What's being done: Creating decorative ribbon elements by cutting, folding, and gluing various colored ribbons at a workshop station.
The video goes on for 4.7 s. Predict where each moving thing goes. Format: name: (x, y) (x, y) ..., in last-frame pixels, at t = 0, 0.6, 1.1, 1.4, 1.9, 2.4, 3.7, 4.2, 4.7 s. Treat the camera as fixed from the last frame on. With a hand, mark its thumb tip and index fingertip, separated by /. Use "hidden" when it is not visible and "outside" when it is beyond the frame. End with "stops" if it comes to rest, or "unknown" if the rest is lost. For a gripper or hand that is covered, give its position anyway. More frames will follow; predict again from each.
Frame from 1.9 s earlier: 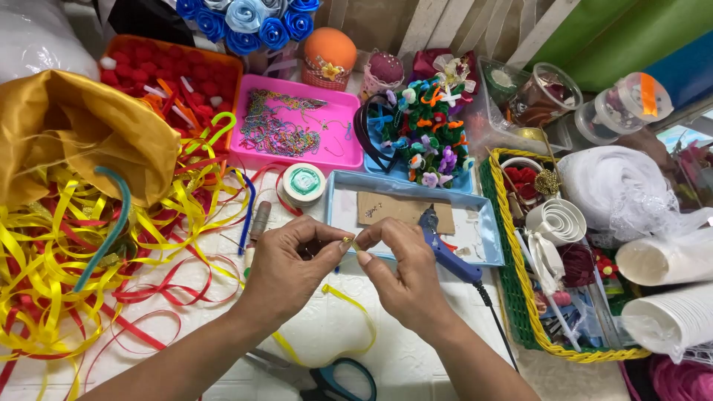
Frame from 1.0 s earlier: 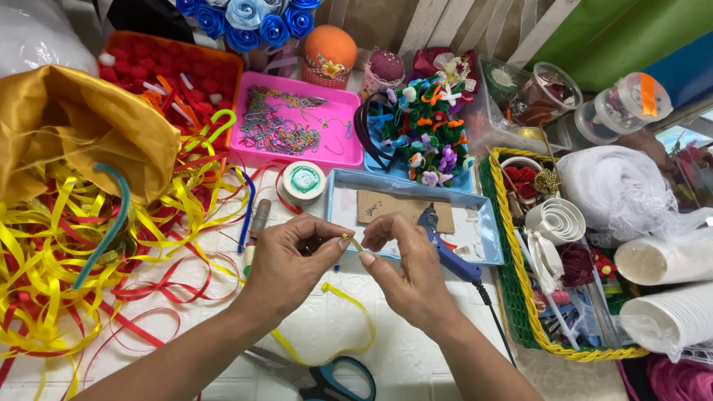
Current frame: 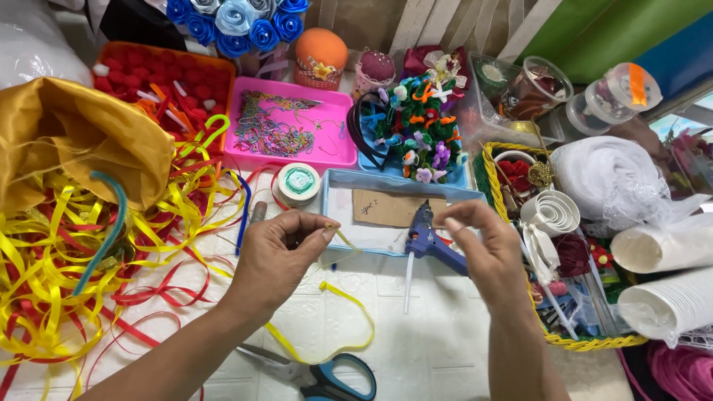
blue hot glue gun: (427, 239) (426, 237) (440, 211) (422, 214) (422, 223) (441, 211) (461, 212) (458, 213) (466, 212)
left hand: (328, 233)/(334, 226) (335, 243)/(336, 238) (328, 233)/(329, 229) (326, 226)/(322, 207) (390, 206)/(390, 176) (415, 225)/(398, 229) unknown
right hand: (450, 220)/(436, 214) (443, 261)/(443, 242) (462, 243)/(437, 227) (444, 245)/(419, 232) (441, 261)/(418, 243) (459, 245)/(437, 233) (470, 244)/(479, 221) (468, 249)/(478, 225) (483, 241)/(462, 234)

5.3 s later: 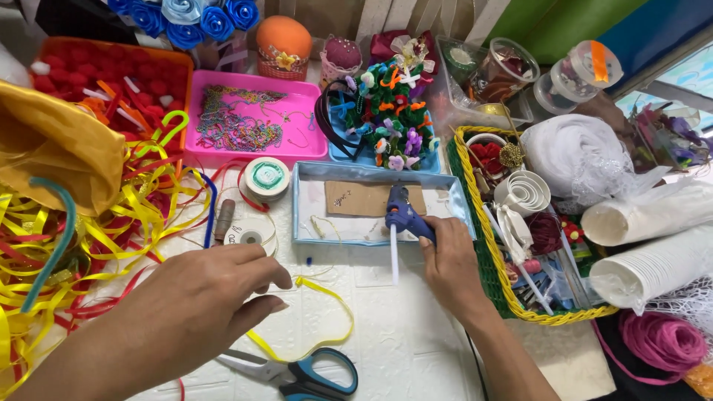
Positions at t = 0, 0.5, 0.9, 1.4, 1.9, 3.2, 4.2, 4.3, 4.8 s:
thin gold ribbon piece: (323, 226) (323, 226) (323, 226) (323, 226) (323, 226) (330, 190) (317, 200) (315, 202) (314, 194)
blue hot glue gun: (404, 216) (394, 221) (380, 226) stops
left hand: (283, 304)/(281, 292) (283, 253)/(279, 243) (342, 263)/(317, 255) (331, 231)/(320, 236) (298, 201)/(289, 214) (319, 212)/(325, 190) (309, 194)/(317, 189) (305, 194)/(315, 186) (306, 190)/(315, 181)
right hand: (423, 237)/(422, 221) (411, 243)/(416, 217) (392, 213)/(393, 178) (378, 192)/(373, 164) (329, 212)/(338, 211) (346, 205)/(346, 224) (340, 217)/(323, 208) (339, 224)/(321, 205) (328, 201)/(316, 202)

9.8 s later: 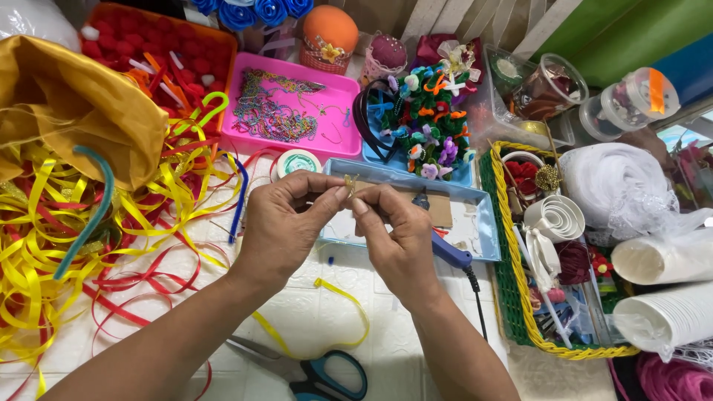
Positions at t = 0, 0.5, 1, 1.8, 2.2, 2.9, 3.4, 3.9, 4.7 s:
thin gold ribbon piece: (351, 186) (356, 187) (352, 189) (360, 213) (357, 222) (352, 189) (351, 187) (350, 193) (344, 192)
left hand: (342, 194)/(346, 185) (351, 199)/(354, 189) (345, 197)/(347, 188) (358, 215)/(361, 210) (356, 217)/(360, 210) (353, 198)/(355, 187) (350, 193)/(357, 185) (352, 192)/(362, 182) (341, 191)/(348, 182)

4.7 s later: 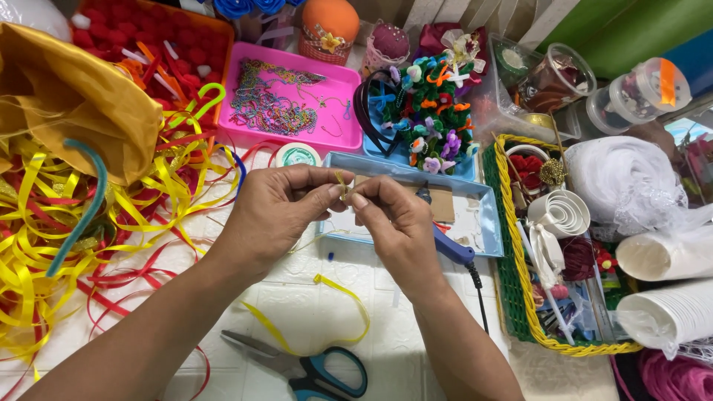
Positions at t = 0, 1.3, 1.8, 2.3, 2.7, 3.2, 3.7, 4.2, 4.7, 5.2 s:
thin gold ribbon piece: (344, 187) (343, 189) (345, 186) (347, 185) (350, 185) (347, 187) (349, 201) (352, 220) (355, 219) (356, 207)
left hand: (341, 186)/(348, 177) (336, 190)/(341, 160) (335, 190)/(338, 160) (337, 192)/(340, 161) (339, 192)/(341, 163) (339, 193)/(338, 160) (342, 199)/(340, 155) (350, 218)/(350, 160) (350, 216)/(345, 162) (358, 210)/(356, 209)
right hand: (359, 195)/(344, 197) (356, 194)/(345, 202) (356, 191)/(343, 207) (354, 191)/(341, 207) (354, 193)/(340, 204) (352, 192)/(339, 207) (366, 190)/(353, 189) (354, 210)/(352, 208) (359, 198)/(361, 207) (361, 195)/(363, 204)

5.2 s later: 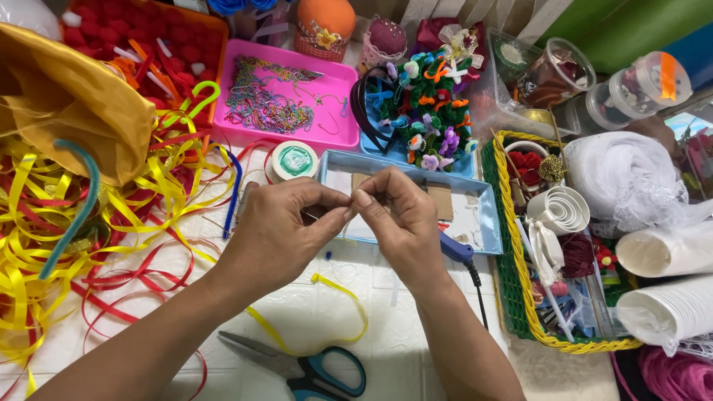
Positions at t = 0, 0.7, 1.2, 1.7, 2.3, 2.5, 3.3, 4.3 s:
thin gold ribbon piece: (352, 206) (351, 203) (349, 201) (333, 175) (347, 188) (347, 196) (354, 193) (361, 200)
left hand: (354, 208)/(352, 208) (346, 210)/(350, 205) (348, 207)/(350, 202) (332, 180)/(336, 171) (336, 193)/(339, 189) (343, 196)/(341, 191) (340, 195)/(345, 194) (355, 210)/(350, 199)
right hand: (356, 193)/(359, 202) (365, 191)/(356, 199) (359, 191)/(350, 197) (344, 195)/(330, 188) (360, 185)/(351, 190) (355, 189)/(351, 197) (379, 181)/(358, 184) (374, 185)/(376, 200)

